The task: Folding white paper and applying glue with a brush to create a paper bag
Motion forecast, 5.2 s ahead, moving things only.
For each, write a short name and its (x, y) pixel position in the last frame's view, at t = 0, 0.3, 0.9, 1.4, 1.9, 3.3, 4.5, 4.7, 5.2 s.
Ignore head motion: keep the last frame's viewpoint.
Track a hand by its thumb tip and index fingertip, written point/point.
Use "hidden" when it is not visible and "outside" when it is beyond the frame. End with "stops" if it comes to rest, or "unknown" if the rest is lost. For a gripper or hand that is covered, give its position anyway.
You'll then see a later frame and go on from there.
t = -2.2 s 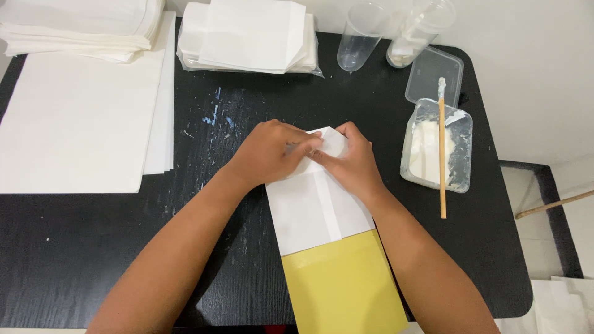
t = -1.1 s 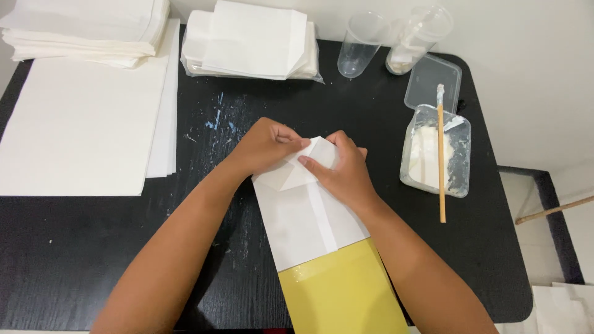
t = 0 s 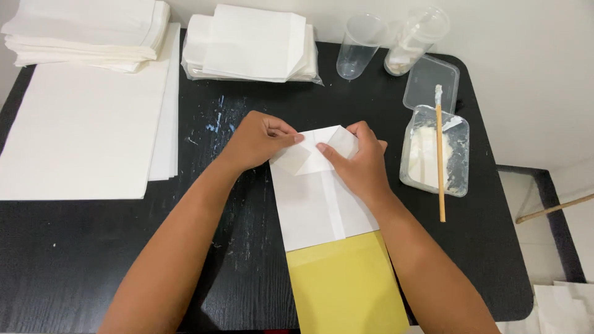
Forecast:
white paper bag with yellow card insert: (330, 225) (320, 227) (319, 221) (319, 217) (318, 219) (311, 203) stops
long wooden glue brush: (440, 155) (440, 155) (440, 155) (440, 155) (440, 155) (440, 155) (562, 129) (541, 130) (531, 120)
left hand: (296, 141)/(300, 138) (304, 141)/(307, 139) (312, 153)/(307, 135) (310, 164)/(311, 148) (308, 170)/(309, 163) (308, 173)/(303, 128) (301, 161)/(304, 134) stops
right hand: (319, 148)/(343, 137) (307, 152)/(330, 140) (327, 138)/(341, 139) (344, 133)/(346, 136) (335, 150)/(327, 144) (428, 120)/(416, 104) (510, 123)/(498, 124) (500, 122)/(485, 130) (487, 126)/(479, 127)

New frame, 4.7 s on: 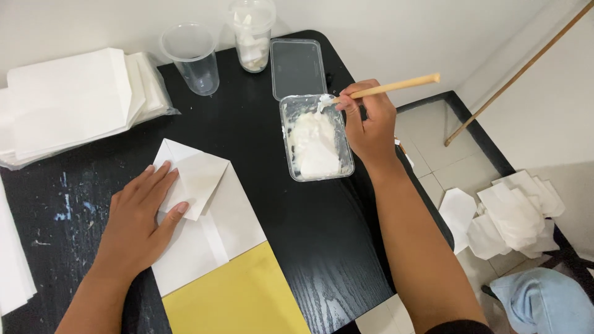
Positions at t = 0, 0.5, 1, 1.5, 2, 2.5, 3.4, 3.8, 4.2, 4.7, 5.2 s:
long wooden glue brush: (379, 90) (370, 82) (386, 79) (392, 74) (397, 85) (346, 107) (245, 141) (241, 145) (245, 144) (252, 140) (253, 133)
left hand: (183, 207)/(177, 174) (182, 207)/(175, 174) (183, 207)/(176, 173) (185, 208)/(176, 174) (191, 211)/(176, 172) (207, 218)/(163, 165) (206, 219)/(156, 168) (206, 219)/(159, 170) stops
right hand: (344, 94)/(339, 105) (340, 100)/(335, 102) (348, 93)/(344, 97) (349, 90)/(348, 92) (378, 82)/(377, 86) (336, 108)/(341, 107) (215, 168)/(219, 152) (209, 177)/(211, 160) (211, 175)/(212, 161) (217, 179)/(217, 165) (220, 175)/(219, 161)

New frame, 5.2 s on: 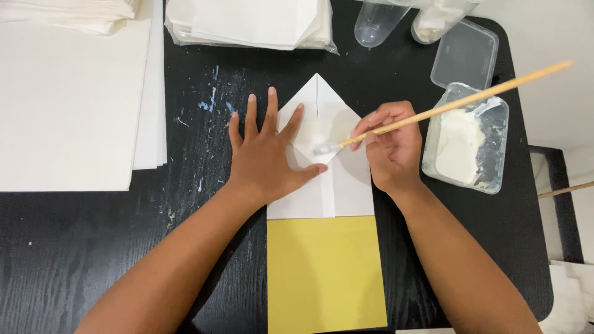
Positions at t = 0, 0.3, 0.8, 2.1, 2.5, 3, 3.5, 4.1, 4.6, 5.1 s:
long wooden glue brush: (443, 109) (440, 108) (428, 105) (434, 99) (439, 93) (429, 90) (442, 90) (479, 102) (461, 108) (458, 120)
left hand: (324, 168)/(301, 108) (327, 171)/(302, 107) (325, 171)/(301, 108) (302, 115)/(302, 127) (300, 117)/(302, 134) (316, 134)/(301, 156) (316, 137)/(300, 156) (316, 140)/(303, 155) (306, 139)/(302, 154) (305, 139)/(302, 155)
right hand: (368, 135)/(375, 121) (364, 137)/(371, 125) (357, 134)/(364, 121) (385, 113)/(399, 104) (372, 117)/(385, 110) (374, 117)/(383, 108) (377, 118)/(388, 109) (397, 117)/(407, 111) (388, 125)/(404, 116) (371, 141)/(387, 128)

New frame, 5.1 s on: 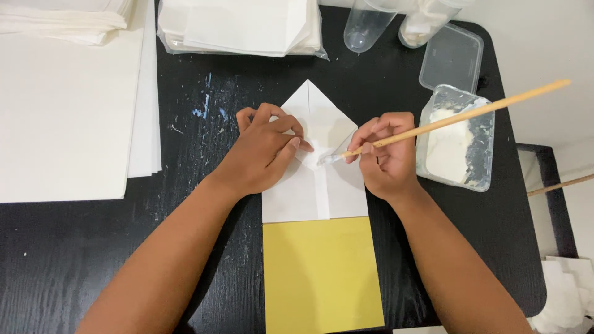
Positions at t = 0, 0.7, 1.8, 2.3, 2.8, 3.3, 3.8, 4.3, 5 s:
long wooden glue brush: (444, 122) (460, 113) (426, 102) (433, 107) (386, 156) (471, 107) (457, 133) (464, 133) (464, 133)
left hand: (297, 144)/(295, 159) (295, 144)/(301, 155) (296, 145)/(300, 157) (298, 143)/(295, 160) (293, 146)/(304, 155) (292, 141)/(305, 155) (296, 141)/(312, 154) (304, 161)/(304, 157) (294, 161)/(300, 144)
right hand: (362, 143)/(377, 131) (378, 127)/(390, 118) (360, 129)/(367, 116) (366, 125)/(372, 117) (380, 129)/(355, 115) (459, 108)/(459, 80) (458, 120)/(458, 105) (452, 121)/(469, 101) (334, 159)/(325, 132)

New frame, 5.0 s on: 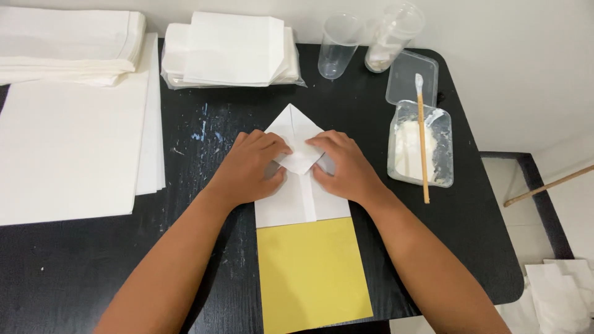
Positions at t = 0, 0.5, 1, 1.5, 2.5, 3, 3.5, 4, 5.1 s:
left hand: (282, 172)/(287, 156) (285, 156)/(290, 133) (292, 156)/(295, 146) (276, 169)/(275, 165) (294, 166)/(293, 144) (283, 162)/(275, 159) (282, 165)/(270, 160) (287, 169)/(276, 158) (283, 166)/(277, 161)
right hand: (318, 168)/(308, 145) (313, 159)/(310, 137) (312, 160)/(306, 155) (303, 162)/(297, 142) (315, 156)/(313, 153) (318, 158)/(311, 160) (317, 158)/(316, 157) (317, 155)/(316, 160) (313, 163)/(304, 155)

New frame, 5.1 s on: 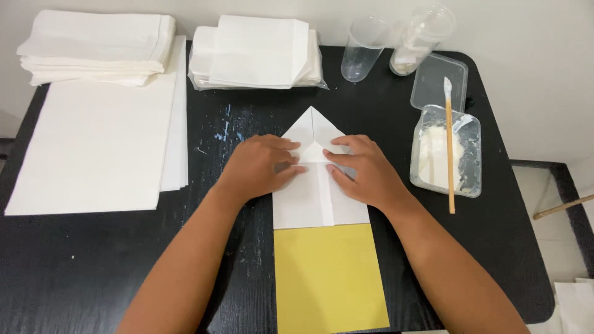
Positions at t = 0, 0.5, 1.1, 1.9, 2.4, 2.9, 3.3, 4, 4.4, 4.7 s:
long wooden glue brush: (449, 146) (449, 146) (449, 146) (449, 146) (449, 146) (449, 146) (449, 146) (447, 141) outside (540, 98)
left hand: (303, 168)/(296, 163) (301, 171)/(299, 164) (295, 164)/(298, 159) (307, 176)/(297, 147) (318, 175)/(311, 149) (302, 162)/(293, 156) (300, 162)/(295, 155) stops
right hand: (333, 167)/(324, 158) (330, 167)/(321, 155) (333, 165)/(330, 164) (334, 161)/(329, 153) (330, 165)/(319, 150) (353, 157)/(350, 147) (493, 130)/(472, 105) (453, 133)/(437, 129) (528, 114)/(517, 114) (495, 111)/(499, 111)

